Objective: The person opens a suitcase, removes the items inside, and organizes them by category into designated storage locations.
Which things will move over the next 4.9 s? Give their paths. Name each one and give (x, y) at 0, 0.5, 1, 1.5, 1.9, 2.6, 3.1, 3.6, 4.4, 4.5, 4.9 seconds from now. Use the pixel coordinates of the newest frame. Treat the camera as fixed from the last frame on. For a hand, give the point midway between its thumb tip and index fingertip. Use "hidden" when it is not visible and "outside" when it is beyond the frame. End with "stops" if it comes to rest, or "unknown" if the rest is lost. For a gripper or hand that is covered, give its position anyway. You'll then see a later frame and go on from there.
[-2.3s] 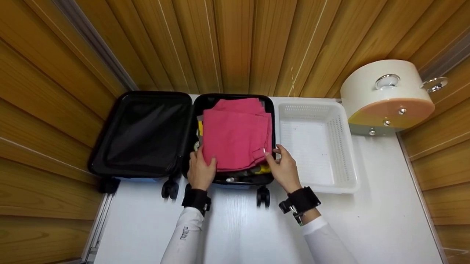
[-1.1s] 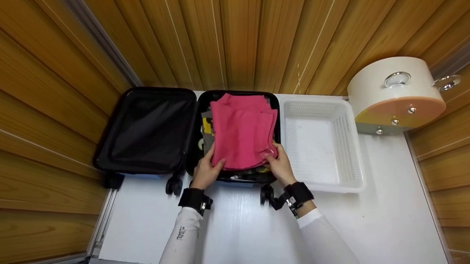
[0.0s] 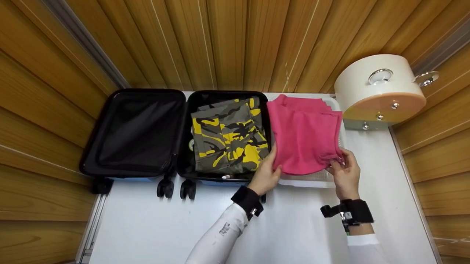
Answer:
folded pink shorts: (305, 135) (304, 143) (304, 144) (303, 143) (302, 147) stops
left hand: (281, 155) (296, 167) (301, 181) (303, 180) (287, 169) (207, 157) (209, 154) stops
right hand: (335, 155) (332, 159) (311, 171) (307, 172) (310, 157) (267, 160) (256, 156) (259, 153) (250, 154) stops

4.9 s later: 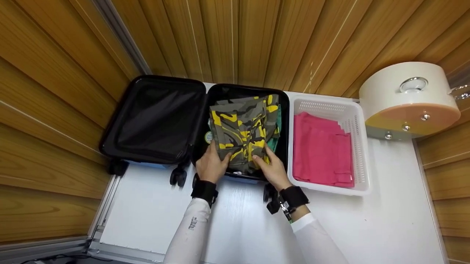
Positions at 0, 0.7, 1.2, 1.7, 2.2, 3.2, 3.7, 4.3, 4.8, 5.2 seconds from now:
yellow and gray camouflage shorts: (244, 132) (245, 134) (260, 127) (311, 136) (333, 136) (329, 142) (328, 142) (329, 147) stops
green tie-dye garment: (276, 131) (276, 131) (276, 131) (276, 131) (276, 131) (276, 131) (276, 131) (276, 131) (276, 131) (245, 133)
left hand: (226, 148) (224, 142) (238, 135) (282, 140) (310, 147) (308, 170) (308, 170) (280, 155) (224, 146) (227, 148)
right hand: (265, 151) (275, 150) (297, 144) (346, 151) (366, 155) (335, 174) (335, 173) (322, 159) (275, 155) (267, 150)

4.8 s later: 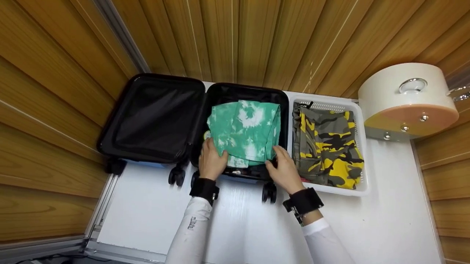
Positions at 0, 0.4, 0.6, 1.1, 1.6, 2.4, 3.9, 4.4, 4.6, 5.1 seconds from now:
green tie-dye garment: (244, 132) (244, 132) (244, 132) (244, 131) (245, 133) (281, 111) (328, 141) (329, 141) (329, 118) (329, 118)
left hand: (224, 146) (226, 148) (226, 148) (227, 145) (229, 142) (260, 128) (311, 170) (309, 169) (300, 169) (271, 182)
right hand: (274, 155) (266, 150) (264, 149) (264, 147) (264, 144) (307, 134) (342, 168) (339, 169) (328, 177) (312, 183)

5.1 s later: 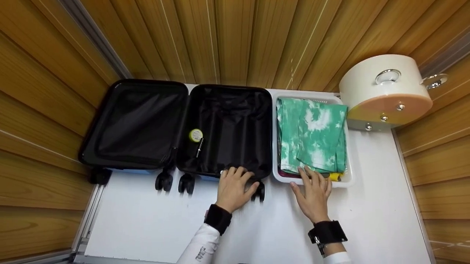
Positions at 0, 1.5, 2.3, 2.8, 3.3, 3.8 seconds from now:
white plastic basket: (312, 141) (309, 118) stops
round cream cosmetics organizer with colored drawers: (386, 92) (386, 92) (386, 92) (382, 91) (394, 115) (407, 160)
right hand: (299, 178) (298, 151) unknown

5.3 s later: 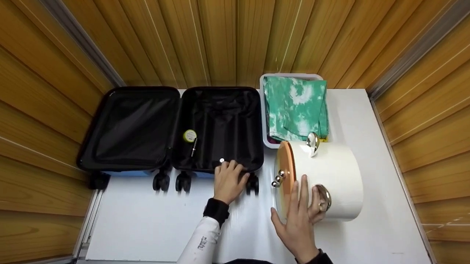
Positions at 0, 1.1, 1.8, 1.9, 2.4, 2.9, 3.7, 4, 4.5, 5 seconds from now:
dark red nail polish bottle with white cap: (222, 161) (222, 161) (222, 161) (222, 161) (222, 161) (223, 160) (224, 150) (242, 138) (280, 164) hidden
left hand: (250, 174) (289, 175) (266, 175) (265, 176) (249, 162) (231, 163) (232, 151) (249, 140) (285, 169) (290, 176)
right hand: (288, 200) (337, 168) stops

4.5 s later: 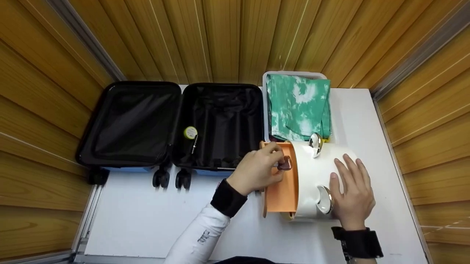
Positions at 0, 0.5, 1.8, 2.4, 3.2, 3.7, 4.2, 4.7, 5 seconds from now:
left hand: (287, 170) (292, 177) (264, 171) (274, 177) (287, 177) (290, 181) (272, 179) (265, 178) (244, 159)
right hand: (340, 170) (340, 169) (340, 170) (340, 170) (344, 172) (348, 175) (354, 177) stops

